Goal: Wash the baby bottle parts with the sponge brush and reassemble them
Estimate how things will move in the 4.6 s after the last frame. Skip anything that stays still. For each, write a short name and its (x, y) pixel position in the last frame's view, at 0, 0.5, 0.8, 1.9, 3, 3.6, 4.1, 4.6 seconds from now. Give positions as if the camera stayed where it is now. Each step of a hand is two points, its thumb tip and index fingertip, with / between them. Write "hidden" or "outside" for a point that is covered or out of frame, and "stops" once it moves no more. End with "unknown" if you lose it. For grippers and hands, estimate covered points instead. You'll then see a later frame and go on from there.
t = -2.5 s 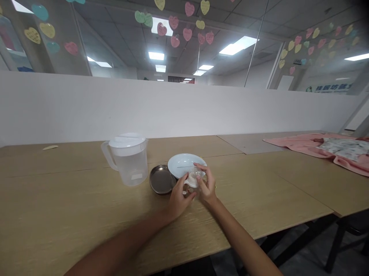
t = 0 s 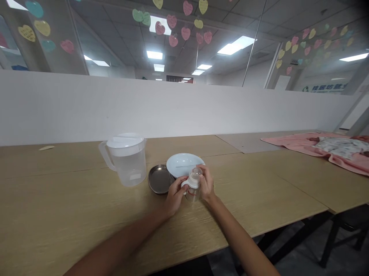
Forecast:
clear dome bottle cap: (196, 173) (196, 176) (195, 175) (211, 175) (202, 168) (197, 168) (193, 169) (191, 169)
silicone nipple with weighted straw: hidden hidden hidden (201, 179) (197, 175) stops
left hand: (188, 184)/(190, 179) (195, 196)/(191, 175) (196, 197)/(190, 175) (199, 201)/(196, 177) (197, 198)/(192, 174) stops
right hand: (200, 176)/(197, 168) (189, 180)/(195, 168) (190, 177)/(195, 167) (209, 179)/(214, 168) (201, 172)/(204, 161) (200, 170)/(194, 166) (199, 169)/(190, 169) (202, 169)/(196, 175)

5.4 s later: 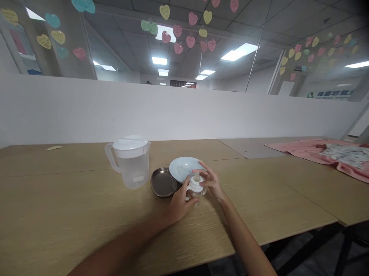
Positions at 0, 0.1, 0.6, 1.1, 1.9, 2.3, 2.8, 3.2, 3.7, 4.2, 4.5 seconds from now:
white screw collar ring: (196, 182) (197, 183) (201, 181) (209, 161) (209, 161) (202, 164) stops
silicone nipple with weighted straw: (197, 176) (197, 178) (203, 176) (213, 160) (210, 160) (204, 161) (207, 160) (207, 162) stops
left hand: (197, 201)/(190, 176) (198, 201)/(191, 176) (199, 202)/(194, 179) stops
right hand: (200, 180)/(198, 164) (204, 176)/(204, 163) (195, 183)/(194, 173) (202, 165)/(205, 155) (203, 160)/(207, 156) (198, 162)/(199, 164) (200, 162)/(205, 160) (201, 163)/(205, 159) (201, 163)/(206, 157) (199, 164)/(205, 161) (198, 165)/(204, 164)

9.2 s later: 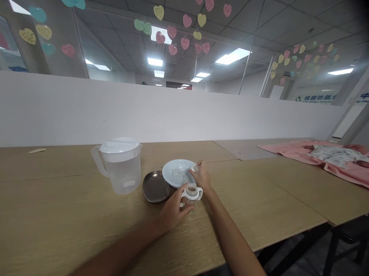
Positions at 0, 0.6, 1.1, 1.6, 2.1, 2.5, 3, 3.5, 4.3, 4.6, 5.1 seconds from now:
white screw collar ring: (196, 169) (192, 171) (189, 175) (185, 179) stops
translucent pitcher with white lid: (122, 166) (122, 166) (122, 166) (122, 166) (126, 165) (129, 165) (143, 163) (139, 162) (154, 168) (154, 169) (155, 162)
left hand: (192, 208)/(189, 186) (192, 209)/(189, 186) (186, 198)/(185, 178) (92, 150)/(92, 147) unknown
right hand: (192, 169)/(197, 164) (189, 171)/(193, 162) (193, 174)/(189, 171) (203, 169)/(199, 167) (206, 169)/(203, 167) stops

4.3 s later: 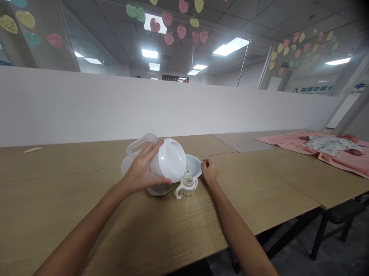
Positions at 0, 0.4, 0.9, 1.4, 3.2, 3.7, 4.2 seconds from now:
translucent pitcher with white lid: (156, 163) (155, 163) (156, 156) (116, 160) hidden (124, 160) (124, 160)
yellow sponge brush with green handle: hidden hidden hidden hidden hidden (203, 161) (201, 152)
left hand: (173, 182)/(165, 140) (172, 183)/(167, 143) (166, 172)/(154, 135) (119, 137)/(90, 131) unknown
right hand: (205, 163)/(203, 161) (205, 163)/(202, 161) (205, 163)/(202, 162) (205, 164)/(202, 162) (198, 174)/(200, 175) (206, 166)/(204, 167) (206, 162)/(204, 158)

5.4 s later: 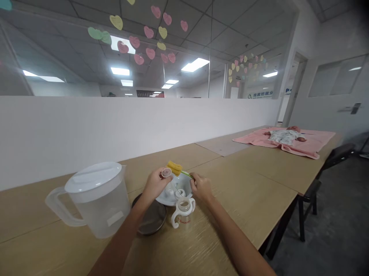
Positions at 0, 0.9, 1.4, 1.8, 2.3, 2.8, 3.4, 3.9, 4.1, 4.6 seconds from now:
clear dome bottle cap: hidden hidden hidden hidden hidden hidden (165, 174) (178, 177) (165, 166) (150, 205)
silicone nipple with weighted straw: (166, 174) (163, 164) (169, 169) (146, 193) (148, 212) (151, 218) stops
yellow sponge brush with green handle: (181, 171) (177, 181) (183, 175) (184, 173) (184, 172) (185, 172) (185, 175) (186, 179) (187, 172) (186, 173)
left hand: (172, 178)/(171, 175) (161, 164)/(157, 160) (165, 168)/(159, 158) (144, 191)/(150, 172) (145, 205)/(149, 197) (174, 194)/(172, 188) (169, 180)/(165, 164) (178, 176)/(176, 175) (164, 173)/(169, 163) (154, 205)/(156, 191)
right hand: (193, 179)/(189, 177) (192, 184)/(185, 182) (197, 182)/(190, 179) (198, 181)/(192, 179) stops

